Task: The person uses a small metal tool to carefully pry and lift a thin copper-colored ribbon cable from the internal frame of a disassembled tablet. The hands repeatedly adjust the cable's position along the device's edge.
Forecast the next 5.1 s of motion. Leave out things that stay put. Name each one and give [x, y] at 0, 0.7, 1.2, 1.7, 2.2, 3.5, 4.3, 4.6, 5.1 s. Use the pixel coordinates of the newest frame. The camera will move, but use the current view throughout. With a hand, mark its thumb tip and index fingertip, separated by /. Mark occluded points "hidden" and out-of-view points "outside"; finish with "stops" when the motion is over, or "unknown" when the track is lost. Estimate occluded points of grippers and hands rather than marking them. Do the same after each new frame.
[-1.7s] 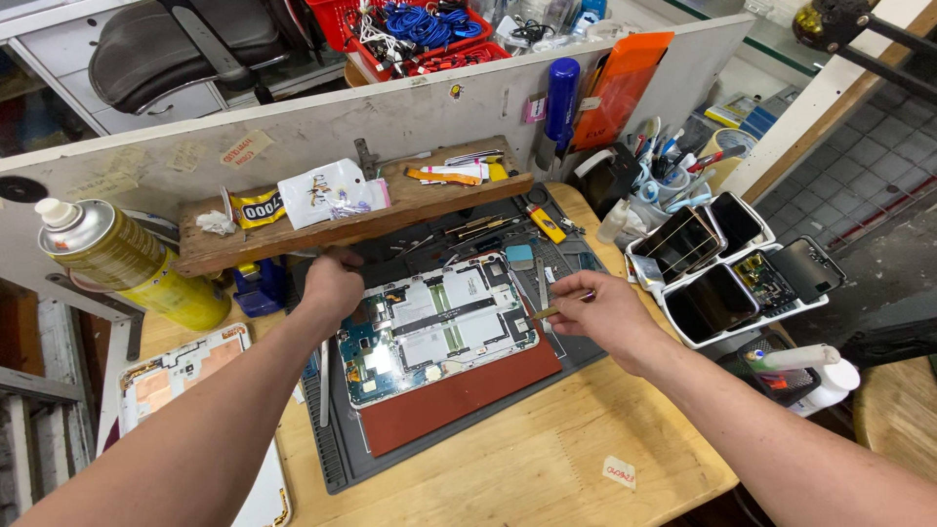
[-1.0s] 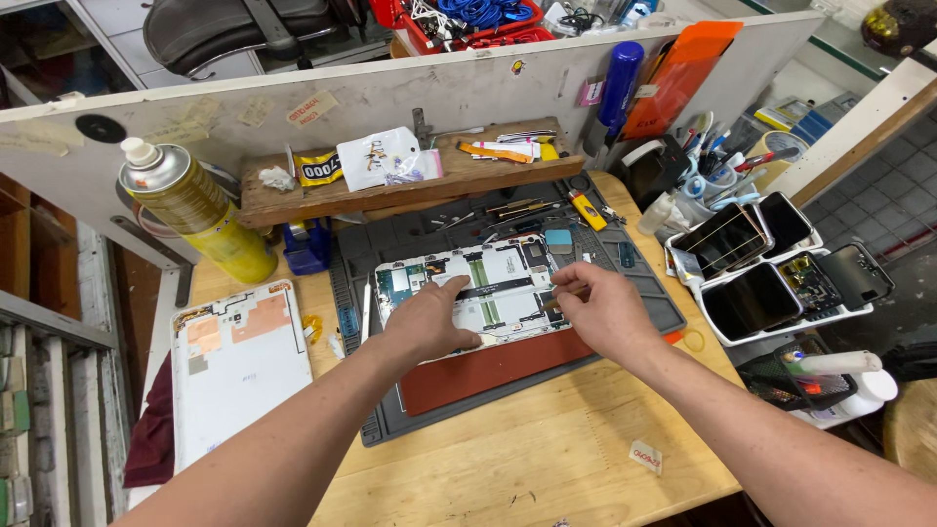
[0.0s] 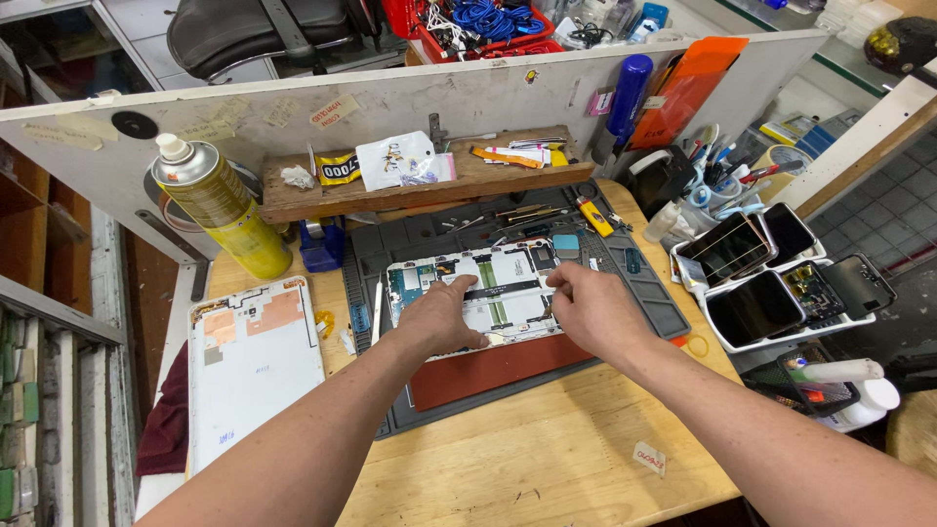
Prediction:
small brass screwdriver: [553, 290] [560, 287] [559, 289] hidden hidden hidden [548, 290] [552, 287] [576, 294]
left hand: [486, 350]/[471, 280] [486, 351]/[470, 279] [487, 349]/[471, 279] [487, 351]/[471, 281] [488, 350]/[471, 278] [488, 349]/[472, 276] [486, 350]/[470, 278] [487, 349]/[471, 278] [529, 325]/[520, 309]
right hand: [560, 293]/[554, 281] [563, 295]/[557, 283] [563, 295]/[558, 282] [545, 284]/[549, 282] [525, 297]/[510, 283] [527, 302]/[519, 293] [540, 297]/[536, 284] [554, 296]/[535, 284] [578, 285]/[572, 272]

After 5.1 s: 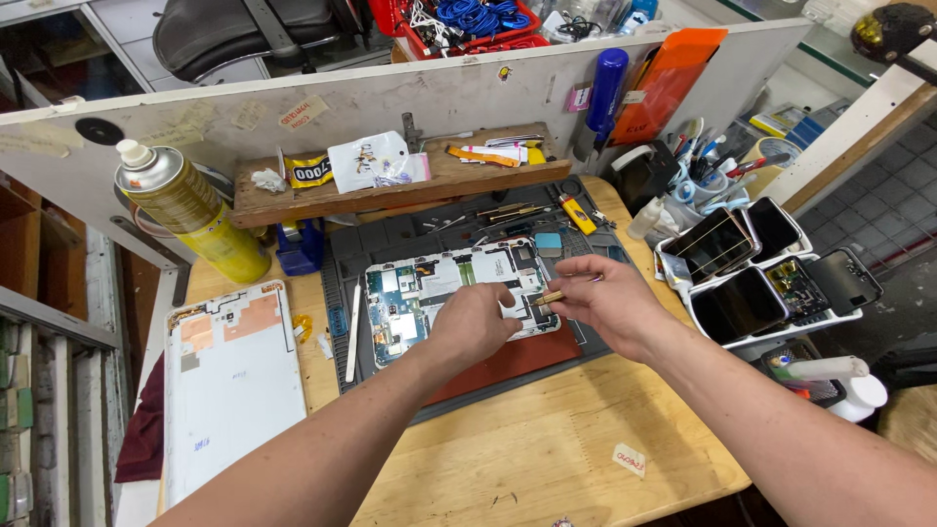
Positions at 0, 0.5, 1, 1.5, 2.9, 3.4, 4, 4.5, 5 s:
small brass screwdriver: [562, 293] [580, 301] [576, 295] [519, 305] [486, 302] [477, 303] [466, 312] [476, 312] [503, 306]
left hand: [514, 325]/[506, 309] [392, 253]/[399, 247] [378, 269]/[378, 261] [407, 279]/[381, 268] [474, 363]/[471, 301] [478, 362]/[468, 313] [475, 362]/[467, 310] [477, 365]/[482, 302] [476, 329]/[482, 318]
right hand: [563, 284]/[559, 271] [586, 290]/[583, 281] [580, 282]/[581, 270] [519, 297]/[513, 283] [494, 306]/[476, 295] [485, 305]/[452, 299] [478, 303]/[460, 300] [489, 311]/[466, 306] [513, 304]/[490, 292]

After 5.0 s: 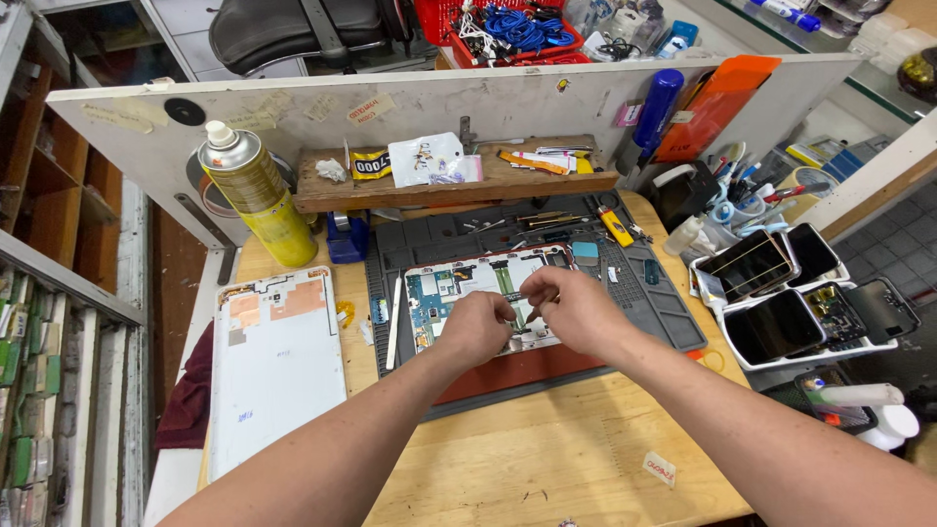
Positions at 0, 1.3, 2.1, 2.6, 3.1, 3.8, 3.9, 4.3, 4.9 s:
small brass screwdriver: [537, 309] [588, 300] [587, 303] [586, 305] [588, 305] [584, 302] [585, 302] [577, 299] [566, 296]
left hand: [506, 331]/[512, 321] [517, 338]/[534, 310] [509, 340]/[545, 298] [515, 343]/[536, 315] [521, 350]/[538, 318] [424, 254]/[419, 229] [408, 242]/[406, 223] [415, 248]/[417, 231] [420, 248]/[421, 235]
right hand: [547, 308]/[524, 295] [583, 294]/[577, 287] [582, 300]/[575, 291] [582, 300]/[575, 291] [583, 300]/[577, 292] [584, 297]/[578, 290] [581, 297]/[576, 289] [575, 290]/[570, 284] [564, 289]/[559, 282]

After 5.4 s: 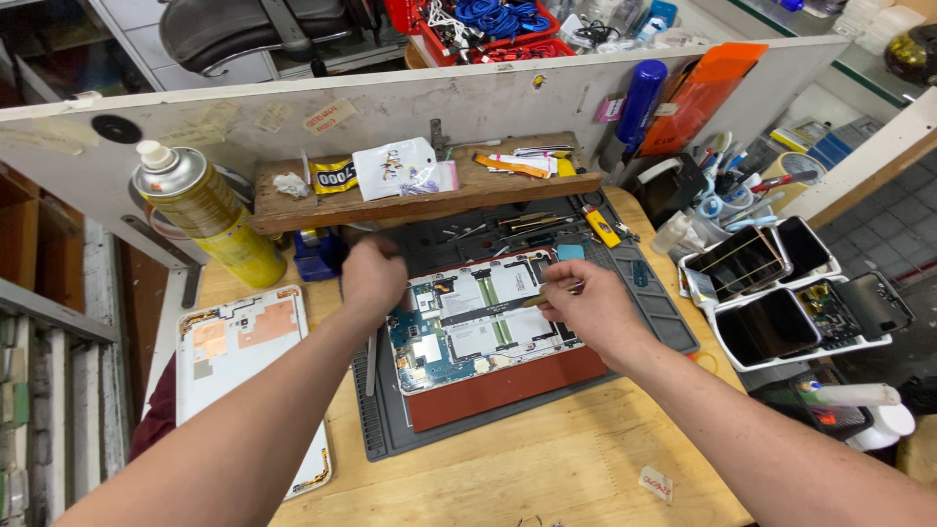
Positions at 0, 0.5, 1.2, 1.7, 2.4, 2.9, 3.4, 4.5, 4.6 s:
small brass screwdriver: [552, 294] [501, 249] [491, 248] [478, 247] [461, 250] [477, 238] [470, 245] [514, 246] [526, 249]
left hand: [395, 256]/[391, 245] [478, 370]/[458, 288] [481, 369]/[459, 288] [481, 368]/[459, 289] [481, 366]/[460, 287] [479, 367]/[459, 285] [476, 372]/[456, 290] [469, 337]/[456, 310] [460, 304]/[462, 276]
right hand: [546, 288]/[540, 279] [504, 246]/[502, 234] [496, 236]/[498, 235] [481, 242]/[473, 236] [467, 240]/[444, 235] [487, 244]/[468, 225] [469, 250]/[471, 235] [509, 240]/[506, 234] [525, 245]/[522, 238]

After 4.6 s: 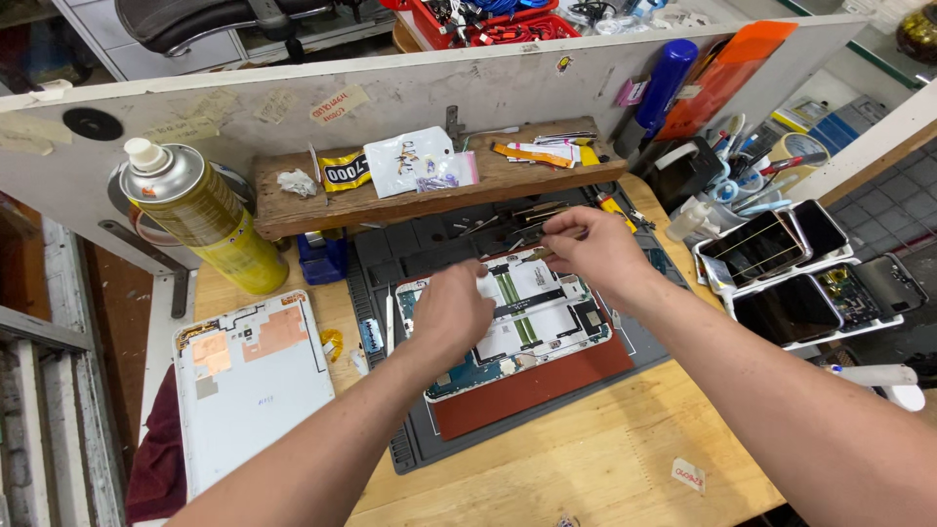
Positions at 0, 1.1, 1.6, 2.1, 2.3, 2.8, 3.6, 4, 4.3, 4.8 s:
small brass screwdriver: [550, 246] [619, 279] [615, 262] [631, 273] [631, 279] [627, 294] [632, 291] [628, 275] [608, 258] [599, 261]
left hand: [485, 305]/[483, 276] [484, 275]/[499, 241] [487, 277]/[495, 238] [399, 252]/[401, 223] [419, 242]/[421, 229] [558, 271]/[572, 242] [569, 283]/[583, 257] [567, 285]/[574, 254] [548, 274]/[551, 253] [552, 347]/[524, 272]
right hand: [550, 241]/[545, 234] [623, 270]/[613, 264] [615, 253]/[609, 249] [631, 262]/[625, 257] [632, 271]/[626, 266] [637, 279]/[628, 276] [643, 278]/[634, 275] [629, 264]/[623, 259] [609, 254]/[606, 244] [602, 256]/[598, 247]

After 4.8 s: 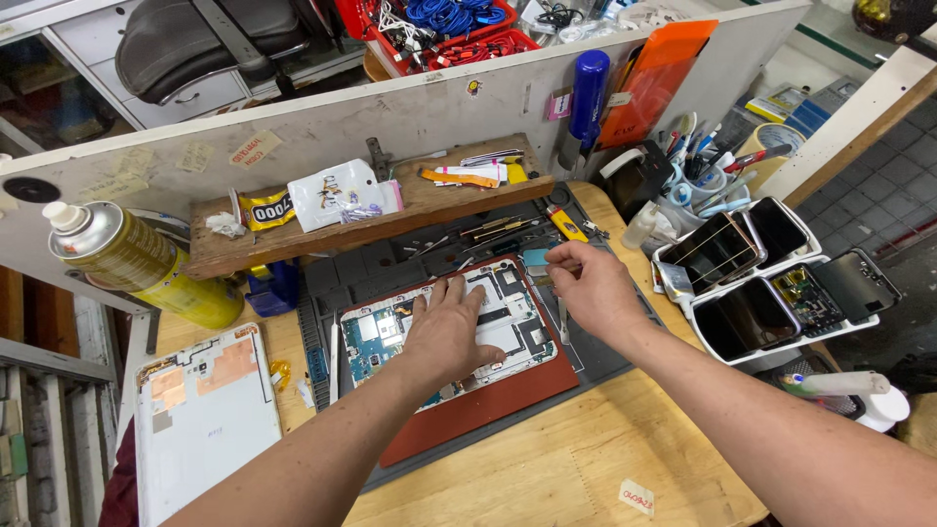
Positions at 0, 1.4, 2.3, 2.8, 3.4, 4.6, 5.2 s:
small brass screwdriver: [550, 275] [534, 262] [594, 286] [589, 289] [589, 291] [599, 303] [554, 327]
left hand: [503, 365]/[478, 291] [508, 363]/[481, 287] [518, 288]/[527, 246] [524, 302]/[542, 276] [523, 305]/[543, 276] [474, 270]/[486, 251] [416, 410]/[382, 342]
right hand: [552, 270]/[550, 261] [537, 260]/[524, 248] [595, 280]/[586, 266] [593, 280]/[585, 268] [591, 281]/[583, 271] [597, 292]/[594, 283] [557, 318]/[552, 306]

